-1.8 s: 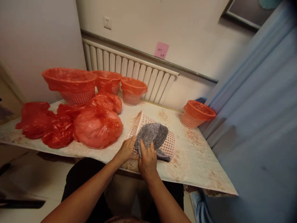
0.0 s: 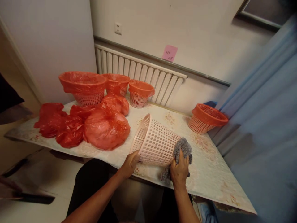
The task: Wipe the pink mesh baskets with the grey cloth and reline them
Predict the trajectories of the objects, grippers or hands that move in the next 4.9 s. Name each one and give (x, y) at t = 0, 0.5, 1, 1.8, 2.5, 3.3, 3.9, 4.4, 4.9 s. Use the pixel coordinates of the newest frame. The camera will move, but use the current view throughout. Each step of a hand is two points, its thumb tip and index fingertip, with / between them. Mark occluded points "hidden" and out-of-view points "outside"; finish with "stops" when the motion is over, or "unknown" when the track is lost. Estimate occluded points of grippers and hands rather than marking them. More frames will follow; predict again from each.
grey cloth: (181, 154) (181, 153) (183, 153) (159, 135) (176, 143) (165, 136) (163, 139) (181, 149) (159, 135)
left hand: (140, 153)/(145, 156) (140, 151)/(146, 152) (141, 149)/(145, 153) (140, 145)/(145, 150) (143, 141)/(148, 146) (143, 143)/(149, 147) (145, 137)/(150, 143) (146, 138)/(151, 145) (145, 132)/(150, 140)
right hand: (175, 158)/(180, 148) (175, 158)/(181, 148) (179, 154)/(183, 145) (148, 148)/(147, 135) (169, 148)/(172, 137) (157, 141)/(156, 127) (156, 153)/(156, 139) (179, 151)/(182, 141) (147, 150)/(146, 136)

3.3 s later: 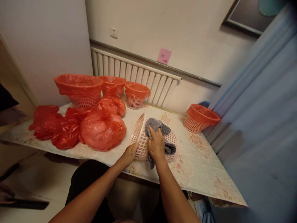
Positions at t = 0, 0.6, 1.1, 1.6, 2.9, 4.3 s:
grey cloth: (159, 134) (158, 138) (175, 147) (154, 134) (171, 141) (176, 151)
left hand: (138, 141)/(144, 146) (140, 136)/(145, 142) (141, 136)/(147, 144) (140, 132)/(145, 139) (139, 138)/(142, 146) (138, 140)/(140, 148)
right hand: (152, 140)/(150, 127) (151, 152)/(151, 138) (173, 149)/(176, 139) (142, 148)/(141, 135) (167, 143)/(166, 132) (175, 152)/(178, 143)

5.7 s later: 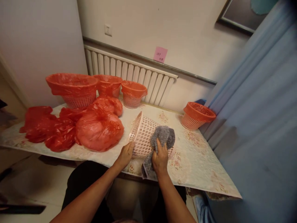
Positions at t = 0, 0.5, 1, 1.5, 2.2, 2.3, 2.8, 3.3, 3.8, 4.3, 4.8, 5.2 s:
unlined pink mesh basket: (150, 138) (150, 138) (150, 141) (149, 140) (147, 141) (148, 141) (145, 135) (143, 131) stops
grey cloth: (161, 141) (170, 142) (150, 133) (148, 137) (147, 139) (148, 139) (147, 133) (148, 130) (148, 128) (165, 137) (161, 133) (147, 121)
left hand: (134, 141)/(136, 149) (136, 141)/(139, 149) (134, 138)/(138, 149) (131, 140)/(136, 144) (127, 147)/(134, 147) (127, 147)/(134, 147) (129, 140)/(136, 139) (130, 142)/(135, 145) (130, 140)/(134, 145) stops
right hand: (157, 151)/(157, 139) (169, 144)/(171, 135) (142, 145)/(140, 131) (137, 154)/(135, 140) (137, 157)/(134, 143) (137, 157)/(134, 142) (139, 149)/(136, 135) (141, 145)/(139, 133) (141, 142)/(139, 130) (164, 140)/(167, 132) (162, 129)/(162, 122) (142, 128)/(141, 117)

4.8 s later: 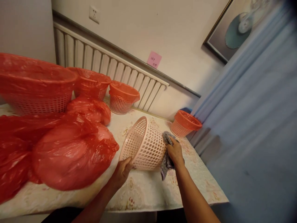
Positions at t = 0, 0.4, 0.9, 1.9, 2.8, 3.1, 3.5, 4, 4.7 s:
grey cloth: (167, 149) (156, 138) (155, 142) stops
right hand: (169, 145)/(166, 135) (150, 147)/(148, 132) (147, 160)/(146, 143) (147, 156)/(147, 141) (147, 158)/(147, 143) (146, 157)/(147, 143) (147, 158)/(147, 144) stops

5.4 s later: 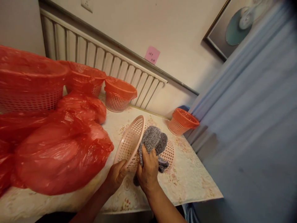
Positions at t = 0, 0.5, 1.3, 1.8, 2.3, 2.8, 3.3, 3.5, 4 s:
unlined pink mesh basket: (143, 146) (149, 148) (166, 177) (167, 175) (165, 175) (164, 169) stops
grey cloth: (152, 142) (151, 157) (177, 173) (170, 167) (181, 169) (169, 155) (166, 174) (169, 169) (181, 172)
left hand: (128, 167)/(130, 170) (133, 159)/(135, 164) (161, 191)/(162, 185) (157, 194)/(157, 192) (156, 194)/(157, 194) (150, 185)/(151, 190) (150, 180)/(150, 186) (150, 180)/(150, 185) (151, 178)/(151, 186)
right hand: (142, 161)/(142, 145) (143, 180)/(138, 165) (168, 189)/(165, 169) (166, 179)/(163, 160) (186, 166)/(183, 156) (164, 160)/(157, 145) (151, 201)/(149, 180) (163, 187)/(160, 168) (185, 165)/(182, 154)

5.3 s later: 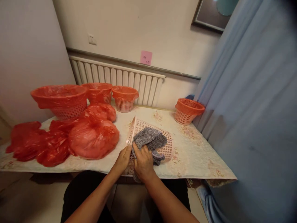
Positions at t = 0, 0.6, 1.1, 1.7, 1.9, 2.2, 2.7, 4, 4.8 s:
grey cloth: (149, 142) (170, 149) (151, 131) (148, 141) (149, 141) (150, 140) (175, 147) (149, 137) (166, 137)
right hand: (138, 156)/(134, 142) (172, 145)/(172, 137) (144, 137)/(139, 127) (135, 156)/(132, 144) (136, 155)/(134, 142) (141, 154)/(137, 142) (172, 147)/(172, 139) (138, 150)/(134, 139) (163, 142)/(162, 133)

